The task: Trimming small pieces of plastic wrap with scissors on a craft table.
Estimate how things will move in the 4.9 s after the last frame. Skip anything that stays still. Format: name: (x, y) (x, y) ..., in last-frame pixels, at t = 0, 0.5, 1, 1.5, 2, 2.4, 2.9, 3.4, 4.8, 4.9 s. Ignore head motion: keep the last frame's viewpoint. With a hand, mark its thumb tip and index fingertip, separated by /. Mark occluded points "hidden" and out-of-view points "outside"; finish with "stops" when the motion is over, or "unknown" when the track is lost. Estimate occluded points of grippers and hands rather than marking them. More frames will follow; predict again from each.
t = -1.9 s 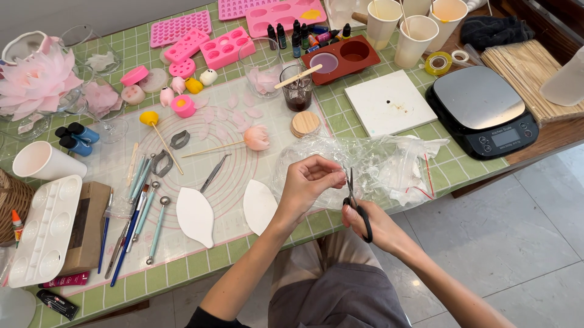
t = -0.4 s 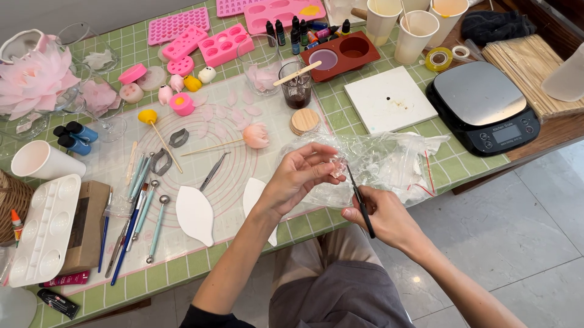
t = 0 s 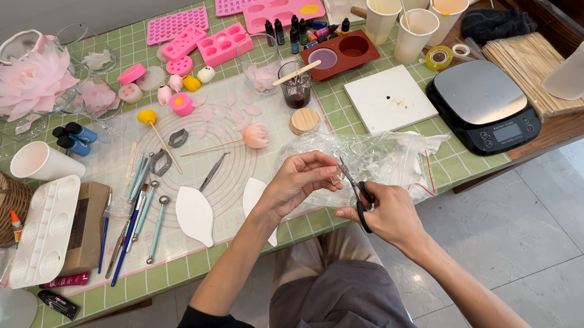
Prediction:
black-handled scissors: (356, 191) (362, 195) (366, 199) (367, 207) (367, 208) (372, 201) (419, 174) (472, 176) (448, 218) (453, 216)
small clear plastic piece: (336, 173) (328, 170) (273, 69) hidden hidden hidden hidden hidden hidden hidden
crumpled clear plastic bag: (372, 166) (372, 166) (372, 166) (372, 166) (372, 166) (372, 166) (372, 166) (372, 235) (355, 224) (352, 219)
left hand: (329, 170)/(336, 165) (322, 167)/(326, 162) (274, 70)/(270, 62) (290, 77)/(292, 71) (281, 73)/(294, 61) (280, 66)/(292, 56) (360, 189)/(364, 168) (344, 188)/(357, 173) (376, 162)/(371, 156) (380, 158)/(375, 149)
right hand: (337, 215)/(373, 209) (350, 204)/(374, 221) (369, 193)/(374, 227) (369, 202)/(376, 236) (370, 204)/(376, 237) (379, 195)/(369, 233) (423, 171)/(427, 211) (446, 180)/(443, 188) (422, 228)/(412, 217) (429, 223)/(417, 212)

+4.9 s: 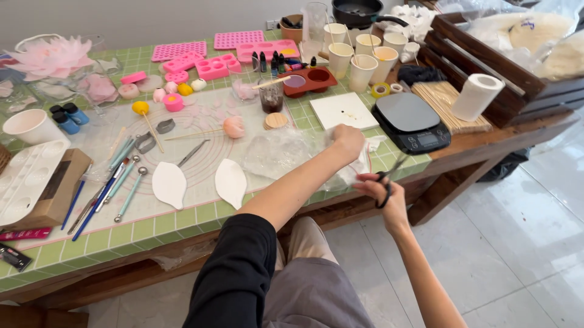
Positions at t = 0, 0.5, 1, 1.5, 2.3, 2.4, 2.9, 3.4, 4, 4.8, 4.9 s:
black-handled scissors: (387, 177) (403, 172) (401, 161) (390, 157) (373, 158) (373, 157) (363, 154) (365, 153) (374, 152) (375, 145) (375, 145)
small clear plastic piece: hidden hidden hidden hidden hidden hidden hidden (360, 136) (354, 116) (361, 117) (359, 116)
left hand: (338, 149)/(335, 144) (360, 148)/(362, 146) (352, 147)/(356, 142) (351, 147)/(353, 141) (350, 146)/(353, 140) (350, 144)/(353, 140) (350, 140)/(353, 138) (356, 139)/(357, 134) (350, 116)/(352, 108) (357, 118)/(358, 108) (353, 118)/(358, 106)
right hand: (369, 182)/(362, 178) (387, 173)/(397, 181) (396, 174)/(415, 170) (388, 173)/(406, 161) (373, 170)/(392, 164) (373, 171)/(393, 164) (367, 168)/(383, 159) (366, 163)/(381, 156) (366, 159)/(369, 165) (361, 151)/(365, 156) (362, 151)/(365, 156)

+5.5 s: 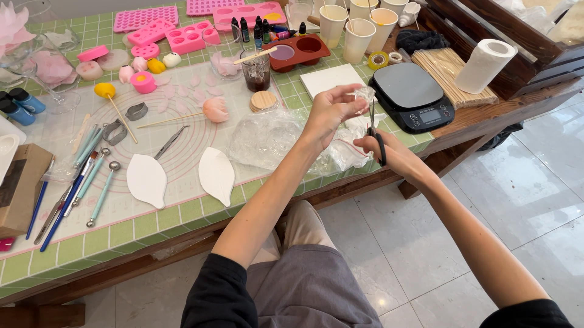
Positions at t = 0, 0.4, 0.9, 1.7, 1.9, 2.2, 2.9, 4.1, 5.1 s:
black-handled scissors: (373, 132) (373, 128) (369, 132) (367, 136) (367, 139) (366, 143) (360, 146) (363, 142) (365, 142)
small clear plastic piece: (365, 96) (373, 97) (360, 96) (357, 112) (356, 113) (352, 114) (344, 117) (354, 119) (339, 119)
left hand: (364, 103)/(364, 87) (370, 103)/(365, 92) (360, 105)/(353, 99) (355, 118)/(351, 114) (353, 121)/(349, 117) (352, 124)/(347, 120) (347, 130)/(342, 129) (352, 116)/(350, 113) (340, 115)/(336, 113)
right hand: (358, 141)/(366, 150) (356, 133)/(359, 147) (354, 136)/(370, 160) (354, 142)/(368, 166) (355, 145)/(370, 168) (353, 148)/(371, 170) (349, 149)/(367, 168) (353, 140)/(362, 165) (354, 144)/(371, 163)

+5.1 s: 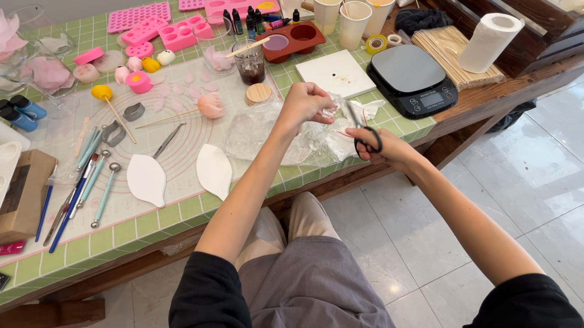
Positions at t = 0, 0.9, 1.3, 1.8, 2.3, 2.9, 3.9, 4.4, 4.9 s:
black-handled scissors: (360, 128) (356, 131) (352, 127) (354, 126) (353, 129) (351, 128) (345, 126) (345, 131) (353, 131)
small clear plastic piece: (332, 107) (342, 87) (347, 91) (343, 92) (337, 100) (331, 104) (332, 105) (328, 105) (332, 93)
left hand: (333, 103)/(329, 100) (340, 87)/(334, 77) (346, 92)/(341, 86) (343, 94)/(336, 89) (336, 100)/(332, 98) (329, 103)/(327, 97) (331, 109)/(329, 101) (330, 108)/(328, 102) (329, 92)/(331, 75)
right hand: (349, 132)/(367, 150) (346, 129)/(345, 152) (339, 125)/(346, 152) (339, 127)/(354, 155) (338, 133)/(357, 157) (342, 126)/(358, 151) (340, 118)/(342, 152) (335, 129)/(351, 152) (344, 131)/(347, 157)

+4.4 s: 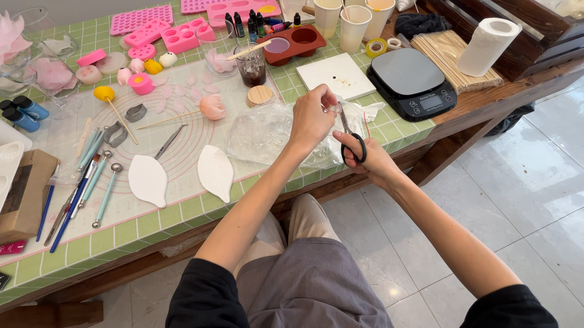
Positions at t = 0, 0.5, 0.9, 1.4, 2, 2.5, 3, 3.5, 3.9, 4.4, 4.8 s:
black-handled scissors: (349, 134) (358, 133) (354, 137) (356, 141) (352, 142) (351, 143) (348, 140) (391, 110) stops
small clear plastic piece: (332, 108) (337, 96) (343, 103) (343, 105) (337, 109) (335, 110) (334, 107) (222, 54) hidden hidden hidden
left hand: (334, 111)/(332, 105) (334, 95)/(336, 78) (344, 107)/(339, 90) (343, 112)/(338, 96) (337, 118)/(333, 101) (336, 116)/(331, 99) (337, 117)/(336, 101) (227, 54)/(219, 46) (237, 56)/(233, 51) (243, 41)/(238, 56) (246, 35)/(232, 53)
right hand: (339, 132)/(355, 155) (348, 134)/(350, 159) (339, 141)/(352, 160) (342, 146)/(362, 172) (339, 145)/(357, 172) (346, 140)/(353, 171) (340, 136)/(354, 161) (378, 110)/(382, 132) (387, 103)/(379, 122) stops

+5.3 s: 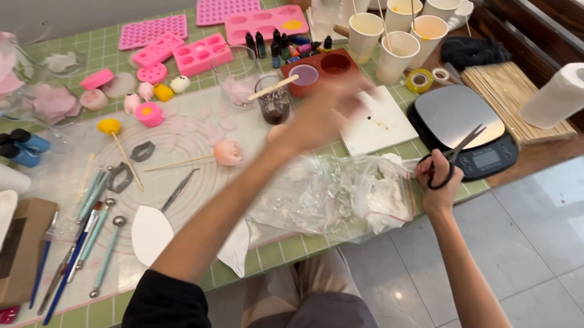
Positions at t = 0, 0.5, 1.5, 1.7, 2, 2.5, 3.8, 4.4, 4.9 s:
black-handled scissors: (451, 156) (453, 152) (449, 150) (449, 152) (444, 150) (446, 152) (442, 152) (444, 154) (451, 198)
left hand: (364, 110)/(373, 99) (361, 171)/(359, 174) (354, 165)/(358, 165) (374, 165)/(377, 161) (367, 168)/(370, 167) (354, 184)/(359, 180) (349, 178)/(356, 171) (377, 184)/(380, 179) (372, 188)/(382, 176)
right hand: (439, 151)/(427, 170) (444, 147)/(428, 167) (437, 145)/(426, 166) (435, 147)/(423, 167) (431, 147)/(418, 169) (431, 148)/(419, 170) (426, 149)/(415, 170) (428, 150)/(417, 170) (433, 221)/(466, 204)

